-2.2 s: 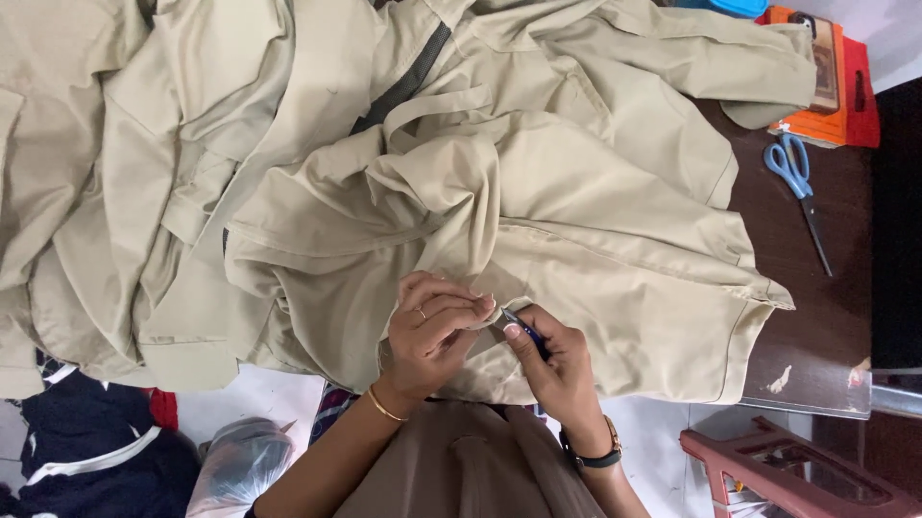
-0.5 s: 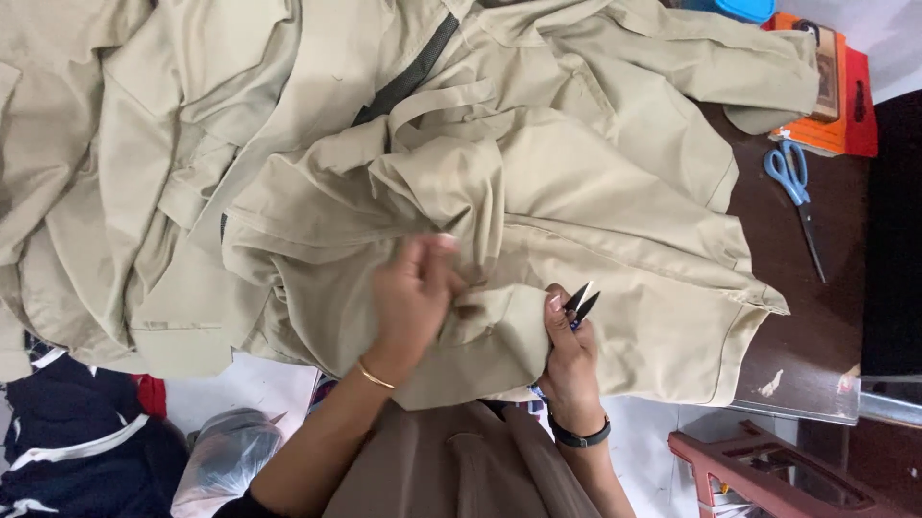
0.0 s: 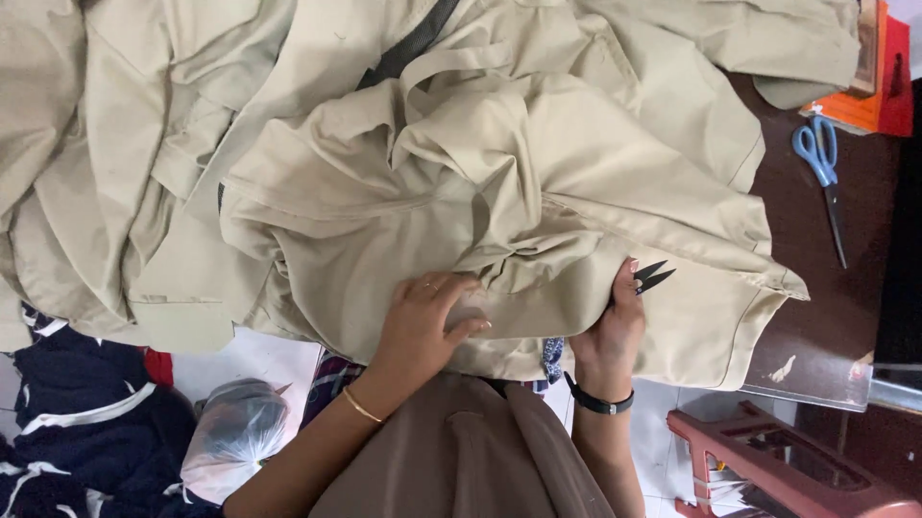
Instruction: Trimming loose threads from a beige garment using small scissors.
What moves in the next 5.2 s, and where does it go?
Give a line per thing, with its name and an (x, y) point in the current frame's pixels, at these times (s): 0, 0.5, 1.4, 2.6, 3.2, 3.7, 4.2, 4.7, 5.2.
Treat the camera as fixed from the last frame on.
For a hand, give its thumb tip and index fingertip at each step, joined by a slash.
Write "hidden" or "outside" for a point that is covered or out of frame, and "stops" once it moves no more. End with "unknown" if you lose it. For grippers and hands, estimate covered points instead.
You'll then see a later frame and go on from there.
small dark blue thread snips: (643, 281) (644, 306) (645, 296) (518, 308) (537, 314) (547, 308) (546, 282) (525, 272) (545, 319)
left hand: (487, 320)/(476, 283) (519, 308)/(518, 278) (487, 277)/(487, 283) (506, 288)/(498, 290) (410, 375)/(401, 373) (504, 294)/(494, 287) (478, 259)/(479, 258) (469, 252)/(474, 233) (503, 276)/(523, 257)
right hand: (635, 260)/(603, 257) (632, 292)/(615, 300) (632, 288)/(617, 301) (513, 309)/(524, 316) (526, 316)/(518, 300) (530, 304)/(518, 279) (512, 265)/(522, 255) (495, 260)/(500, 263) (503, 313)/(505, 313)

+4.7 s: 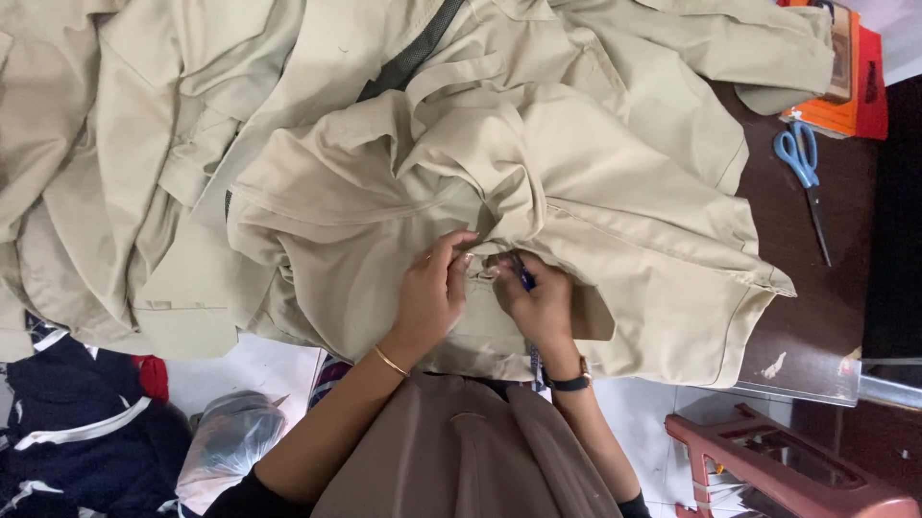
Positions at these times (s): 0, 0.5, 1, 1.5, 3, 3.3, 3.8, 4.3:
small dark blue thread snips: (523, 273) (544, 317) (582, 259) (550, 290) (510, 303) stops
left hand: (469, 254)/(474, 236) (502, 275)/(521, 256) (512, 261)/(473, 286) (500, 234)/(492, 243) (492, 263)/(492, 266) (489, 267)/(492, 274) (491, 268)/(492, 280) (490, 270)/(490, 281)
right hand: (493, 263)/(498, 265) (503, 312)/(505, 313) (562, 256)/(550, 273) (517, 291)/(519, 295) (498, 302)/(495, 307) stops

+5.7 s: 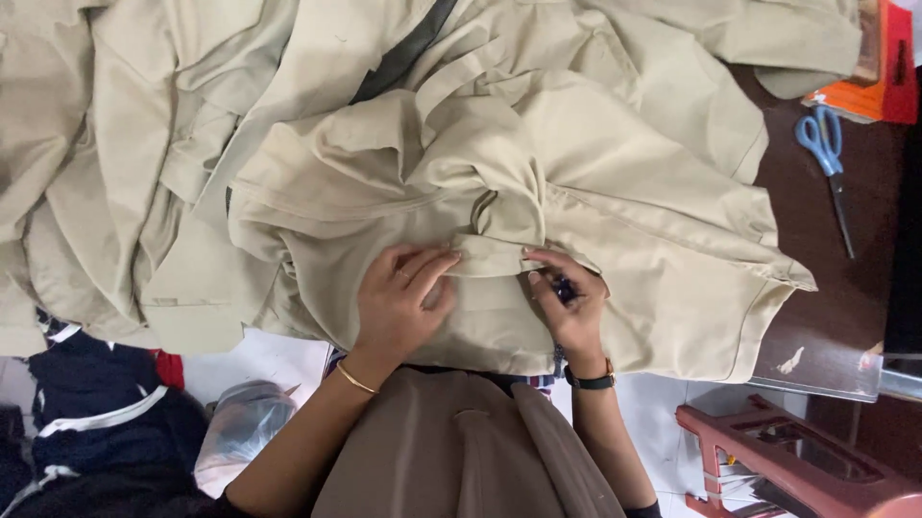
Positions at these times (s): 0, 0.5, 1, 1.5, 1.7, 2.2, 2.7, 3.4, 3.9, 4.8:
small dark blue thread snips: (560, 285) (539, 283) (547, 282) (539, 293) (519, 278) (520, 282) (524, 281) (522, 283) (512, 292) (453, 287)
left hand: (443, 269)/(460, 255) (483, 263)/(481, 262) (440, 248)/(442, 255) (472, 262)/(471, 262) (478, 256)/(475, 264) (466, 258)/(464, 264) (444, 259)/(447, 266) (465, 263)/(446, 245) (430, 260)/(428, 268) (424, 279)/(430, 284)
right hand: (532, 268)/(525, 246) (509, 277)/(518, 266) (518, 270)/(531, 264) (522, 284)/(528, 266) (498, 273)/(506, 256) (499, 274)/(503, 260) (501, 276)/(505, 261) (502, 277)/(507, 262) (481, 288)/(493, 266) (451, 295)/(463, 290)

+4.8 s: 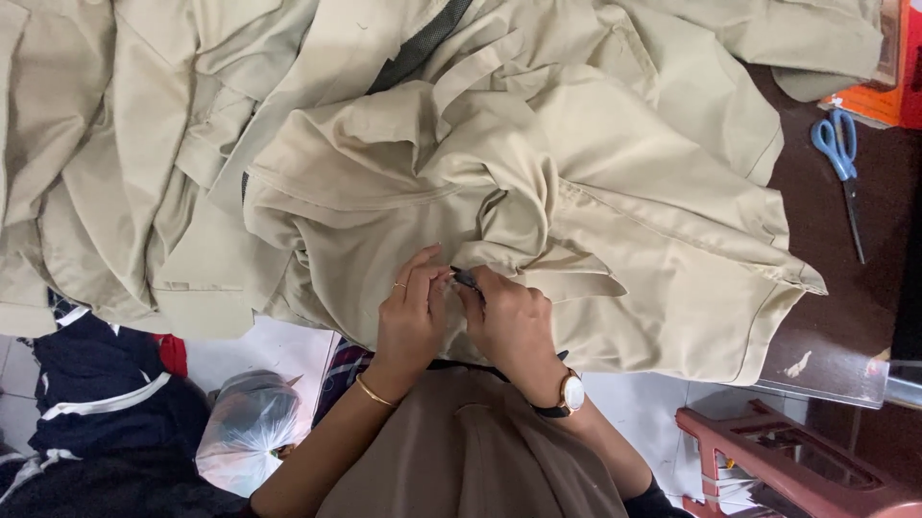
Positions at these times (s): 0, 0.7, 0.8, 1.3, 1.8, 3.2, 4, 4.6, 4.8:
small dark blue thread snips: (465, 279) (536, 295) (528, 281) (522, 275) (524, 278) (540, 317) (546, 266) (505, 277) (476, 262)
left hand: (438, 270)/(443, 275) (423, 328)/(393, 284) (453, 303)/(434, 255) (477, 263)/(470, 240) (467, 248)/(468, 247) (391, 281)/(386, 312) (463, 258)/(455, 256) (441, 248)/(440, 255) (464, 281)/(446, 251)
right hand: (463, 288)/(474, 282) (534, 275)/(525, 257) (526, 269)/(511, 252) (526, 260)/(507, 253) (525, 262)/(516, 262) (503, 330)/(514, 315) (521, 250)/(502, 230) (476, 275)/(475, 262) (474, 264)/(464, 251)

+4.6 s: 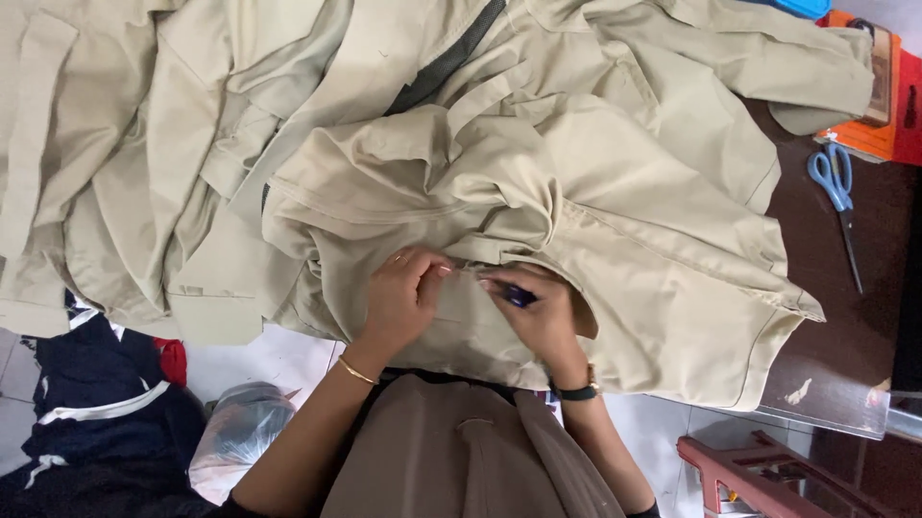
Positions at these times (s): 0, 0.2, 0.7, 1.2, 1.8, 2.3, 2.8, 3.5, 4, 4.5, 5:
small dark blue thread snips: (509, 292) (481, 278) (495, 267) (478, 272) (483, 271) (506, 265) (507, 269) (500, 285) (502, 290) (505, 288) (494, 292)
left hand: (447, 263)/(447, 269) (469, 295)/(453, 265) (463, 297)/(451, 265) (464, 296)/(453, 268) (461, 299)/(455, 263) (459, 295)/(457, 262) (460, 294)/(456, 264) (460, 297)/(455, 265) (462, 296)/(454, 265) (460, 284)/(459, 265) (461, 286)/(459, 270)
right hand: (480, 289)/(480, 276) (479, 279)/(469, 266) (483, 266)/(482, 262) (478, 274)/(469, 264) (467, 275)/(470, 266) (483, 260)/(475, 258) (480, 267)/(487, 250) (478, 281)/(494, 272) (476, 293)/(486, 282) (483, 286)/(495, 276) (471, 284)/(491, 279)

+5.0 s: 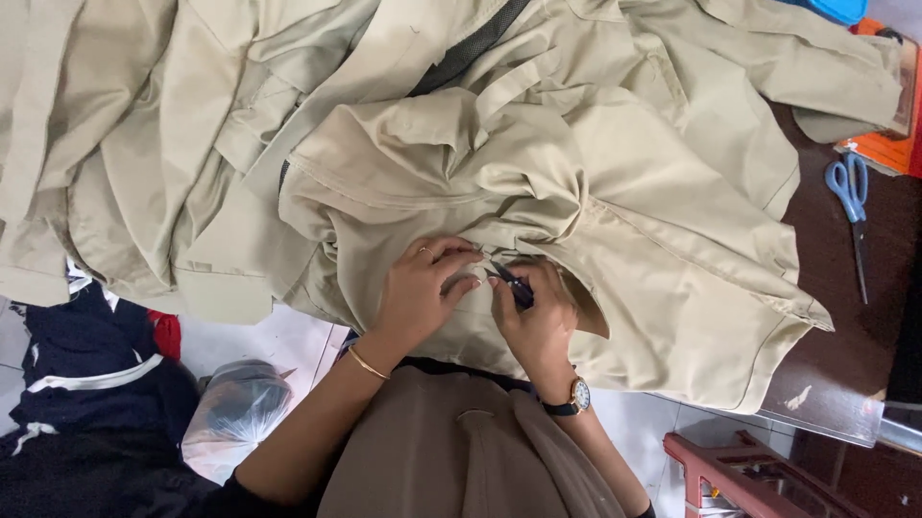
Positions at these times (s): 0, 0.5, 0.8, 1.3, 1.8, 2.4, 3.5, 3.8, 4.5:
small dark blue thread snips: (513, 283) (514, 285) (510, 285) (507, 280) (554, 297) (547, 293) (509, 247) (522, 228) (502, 278)
left hand: (480, 275)/(478, 259) (479, 277)/(478, 260) (481, 275)/(479, 259) (477, 274)/(477, 258) (488, 274)/(489, 266) (484, 255)/(483, 256) (465, 264)/(456, 249) (462, 254)/(459, 246) (459, 257)/(485, 215)
right hand: (489, 274)/(510, 270) (493, 274)/(511, 275) (492, 275)/(511, 278) (490, 269)/(507, 274) (539, 291)/(551, 279) (530, 285)/(541, 278) (498, 243)/(494, 226) (521, 227)/(512, 227) (497, 262)/(484, 257)

